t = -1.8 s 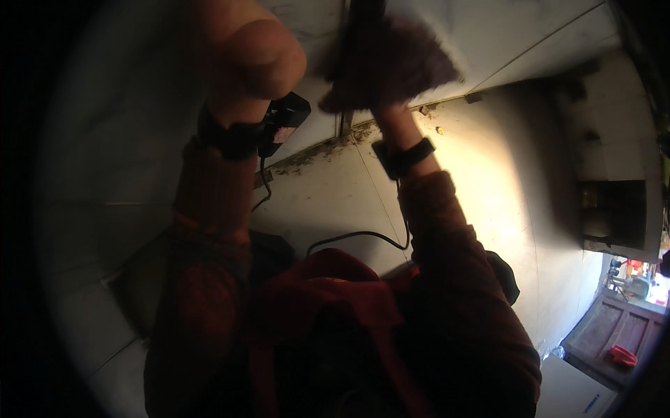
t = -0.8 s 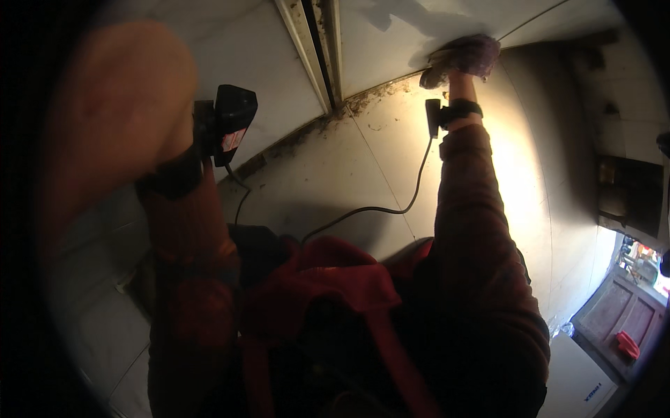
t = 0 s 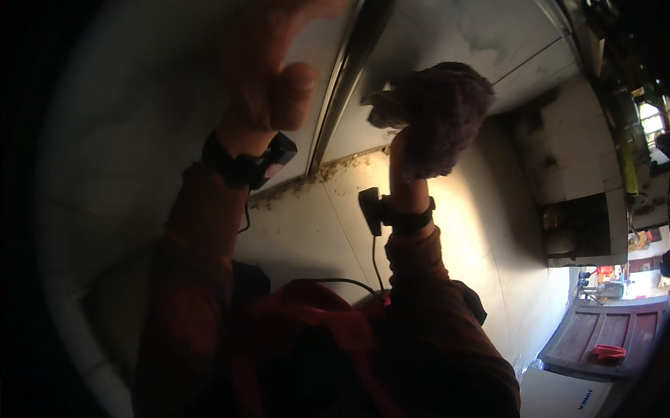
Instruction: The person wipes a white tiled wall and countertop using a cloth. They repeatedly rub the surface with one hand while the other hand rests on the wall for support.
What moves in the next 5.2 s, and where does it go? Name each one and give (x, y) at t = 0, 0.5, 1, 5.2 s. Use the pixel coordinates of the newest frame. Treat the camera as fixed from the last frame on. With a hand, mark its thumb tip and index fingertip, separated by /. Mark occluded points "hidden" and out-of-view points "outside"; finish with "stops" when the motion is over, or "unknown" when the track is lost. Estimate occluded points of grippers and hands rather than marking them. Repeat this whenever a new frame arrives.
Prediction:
purple and gray cleaning cloth: (438, 113) (383, 106) (432, 56) (428, 87)
left hand: (278, 83)/(318, 5) (320, 62)/(337, 13) (277, 86)/(311, 8) unknown
right hand: (406, 94)/(419, 77) (346, 88)/(381, 72) (410, 59)/(449, 35) (397, 70)/(430, 63)

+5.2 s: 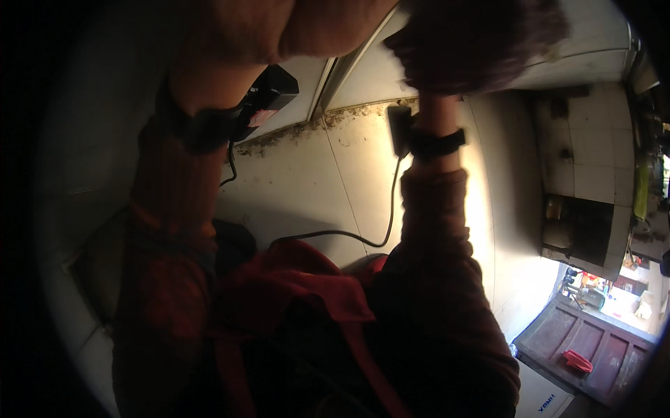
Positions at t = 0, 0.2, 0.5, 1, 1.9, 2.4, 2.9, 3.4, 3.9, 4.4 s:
purple and gray cleaning cloth: (473, 44) (364, 92) (372, 77) (368, 44) (223, 142) (219, 36) (218, 159) (341, 78) (225, 123) (200, 143)
right hand: (439, 15)/(481, 17) (345, 66)/(383, 56) (338, 45)/(368, 31) (282, 46)/(315, 1) (196, 150)/(182, 140) (194, 102)/(179, 75) (206, 160)/(192, 145) (286, 96)/(303, 75) (202, 122)/(209, 97) (175, 143)/(181, 114)

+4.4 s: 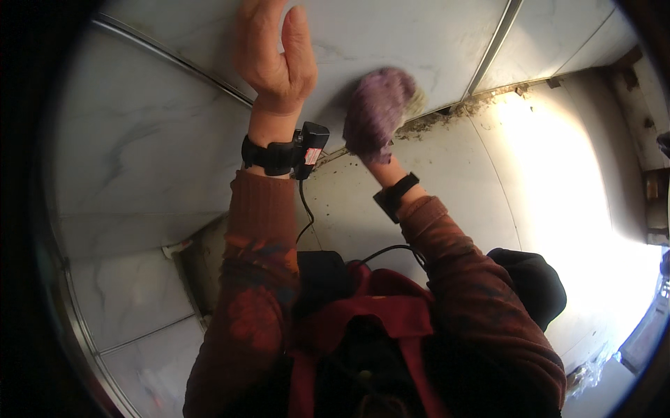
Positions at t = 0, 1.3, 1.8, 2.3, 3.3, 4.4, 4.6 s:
purple and gray cleaning cloth: (381, 110) outside (397, 70) (443, 40) (412, 77) (420, 66) (424, 55)
left hand: (290, 13)/outside (276, 39)/outside (349, 32)/outside (362, 38)/(357, 4) (362, 35)/(361, 1) (356, 28)/outside (356, 32)/outside
right hand: (350, 113)/(364, 82) outside (367, 74)/(377, 44) (395, 45)/(428, 6) (379, 91)/(388, 54) (376, 83)/(391, 39) (379, 78)/(394, 36)

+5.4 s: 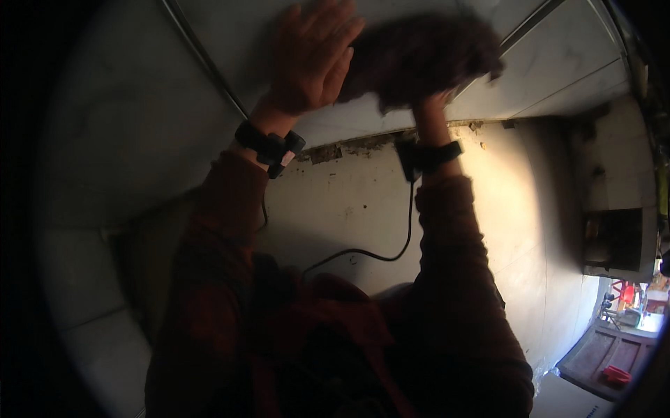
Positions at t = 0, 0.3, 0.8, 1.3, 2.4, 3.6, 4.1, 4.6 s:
purple and gray cleaning cloth: (424, 57) (394, 87) (432, 131) (421, 150) (421, 71) (401, 136) (323, 147) (316, 146)
left hand: (345, 49)/(357, 21) (348, 47)/(350, 20) (425, 106)/(436, 60) (412, 104)/(422, 87) (334, 11)/outside (305, 17)/outside unknown
right hand: (384, 71)/(424, 50) (382, 69)/(417, 50) (419, 105)/(421, 103) (414, 119)/(416, 110) (410, 62)/(452, 50) (422, 123)/(431, 130) (361, 125)/(359, 125) (331, 128)/(347, 127)

